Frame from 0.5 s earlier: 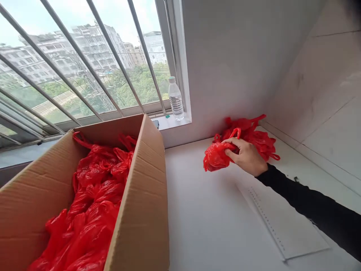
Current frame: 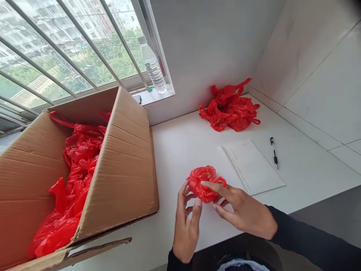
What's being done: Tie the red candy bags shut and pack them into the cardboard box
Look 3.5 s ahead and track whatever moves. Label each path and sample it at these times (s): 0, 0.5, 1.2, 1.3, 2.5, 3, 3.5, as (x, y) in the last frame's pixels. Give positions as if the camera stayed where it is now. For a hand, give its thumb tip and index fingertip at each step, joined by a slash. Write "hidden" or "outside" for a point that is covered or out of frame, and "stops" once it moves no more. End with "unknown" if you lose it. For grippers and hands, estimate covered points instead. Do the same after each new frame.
red plastic candy bag: (204, 184) (205, 188) (208, 181) (210, 178) (202, 190) (204, 190) (203, 185)
left hand: (196, 198)/(191, 184) (193, 191)/(194, 190) (203, 192)/(201, 184) (187, 188)/(189, 185) (182, 188)/(180, 182) (181, 181)/(186, 188) (183, 181)/(190, 204)
right hand: (218, 200)/(205, 182) (219, 181)/(215, 182) (220, 173)/(216, 173) (229, 167)/(224, 166) unknown

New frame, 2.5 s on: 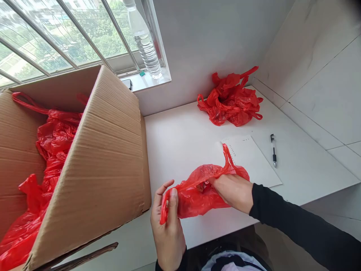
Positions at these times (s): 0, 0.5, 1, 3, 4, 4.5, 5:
red plastic candy bag: (199, 193) (200, 190) (200, 187) (199, 195) (213, 185) (211, 194) (215, 191)
left hand: (176, 191)/(173, 183) (175, 183)/(180, 190) (178, 183)/(184, 209) (171, 197)/(160, 183) (175, 190)/(180, 182) (216, 202)/(195, 163) (172, 174)/(185, 183)

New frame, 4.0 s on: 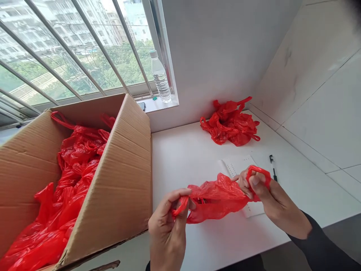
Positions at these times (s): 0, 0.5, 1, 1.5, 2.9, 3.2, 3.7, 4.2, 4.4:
red plastic candy bag: (217, 199) (215, 207) (219, 204) (217, 201) (209, 205) (212, 207) stops
left hand: (184, 201)/(188, 195) (220, 216)/(201, 178) (181, 187)/(193, 196) (179, 185)/(194, 180) (200, 183)/(211, 189) (219, 205)/(212, 206) (198, 196)/(207, 192) (200, 198)/(206, 192) (201, 198)/(207, 189)
right hand: (251, 180)/(254, 197) (221, 210)/(226, 215) (249, 177)/(249, 189) (239, 170)/(230, 177) (221, 192)/(221, 197) (213, 222)/(200, 185) (213, 202)/(203, 194) (206, 188)/(203, 194) (210, 183)/(209, 191)

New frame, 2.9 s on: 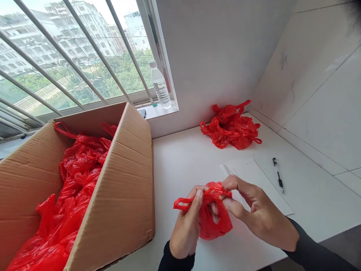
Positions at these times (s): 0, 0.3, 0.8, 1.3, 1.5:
left hand: (203, 191)/(215, 197) (224, 215)/(217, 215) (202, 204)/(211, 199) (203, 206)/(209, 200) (205, 207)/(210, 197)
right hand: (225, 200)/(225, 207) (218, 233)/(203, 194) (217, 210)/(207, 202) (210, 196)/(207, 202) (213, 190)/(213, 198)

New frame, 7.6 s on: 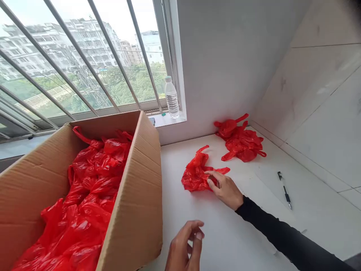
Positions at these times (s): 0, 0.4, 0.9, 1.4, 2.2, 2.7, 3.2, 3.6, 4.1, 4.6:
red plastic candy bag: (197, 174) (201, 178) (207, 196) (207, 201) (215, 214) (213, 213) (221, 219) (227, 223) (227, 238) (234, 242)
left hand: (196, 231)/(201, 228) (196, 202)/(200, 193) (202, 214)/(207, 217) (208, 213)/(209, 200) (206, 212)/(206, 205) (193, 205)/(199, 201) (211, 207)/(212, 200) (218, 205)/(221, 228) (234, 232)/(225, 228) (222, 223)/(227, 210)
right hand: (209, 180)/(204, 174) (200, 172)/(199, 162) (209, 167)/(205, 160) (220, 194)/(217, 194) (224, 202)/(223, 201) (230, 200)/(227, 198) (232, 210)/(226, 218) (227, 212)/(224, 205) (235, 211)/(215, 205) (223, 216)/(222, 223)

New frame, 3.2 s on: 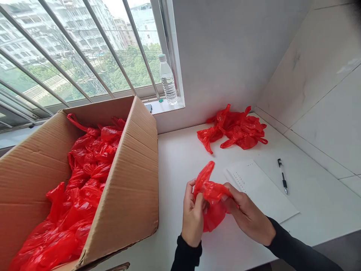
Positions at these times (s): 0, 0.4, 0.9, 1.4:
red plastic candy bag: (212, 203) (217, 207) (216, 220) (224, 223)
left hand: (202, 192)/(204, 186) (209, 190)/(212, 211) (223, 215)/(215, 211) (214, 206)/(219, 195)
right hand: (223, 195)/(217, 202) (218, 196)/(216, 190) (225, 196)/(207, 190) (215, 200)/(214, 206)

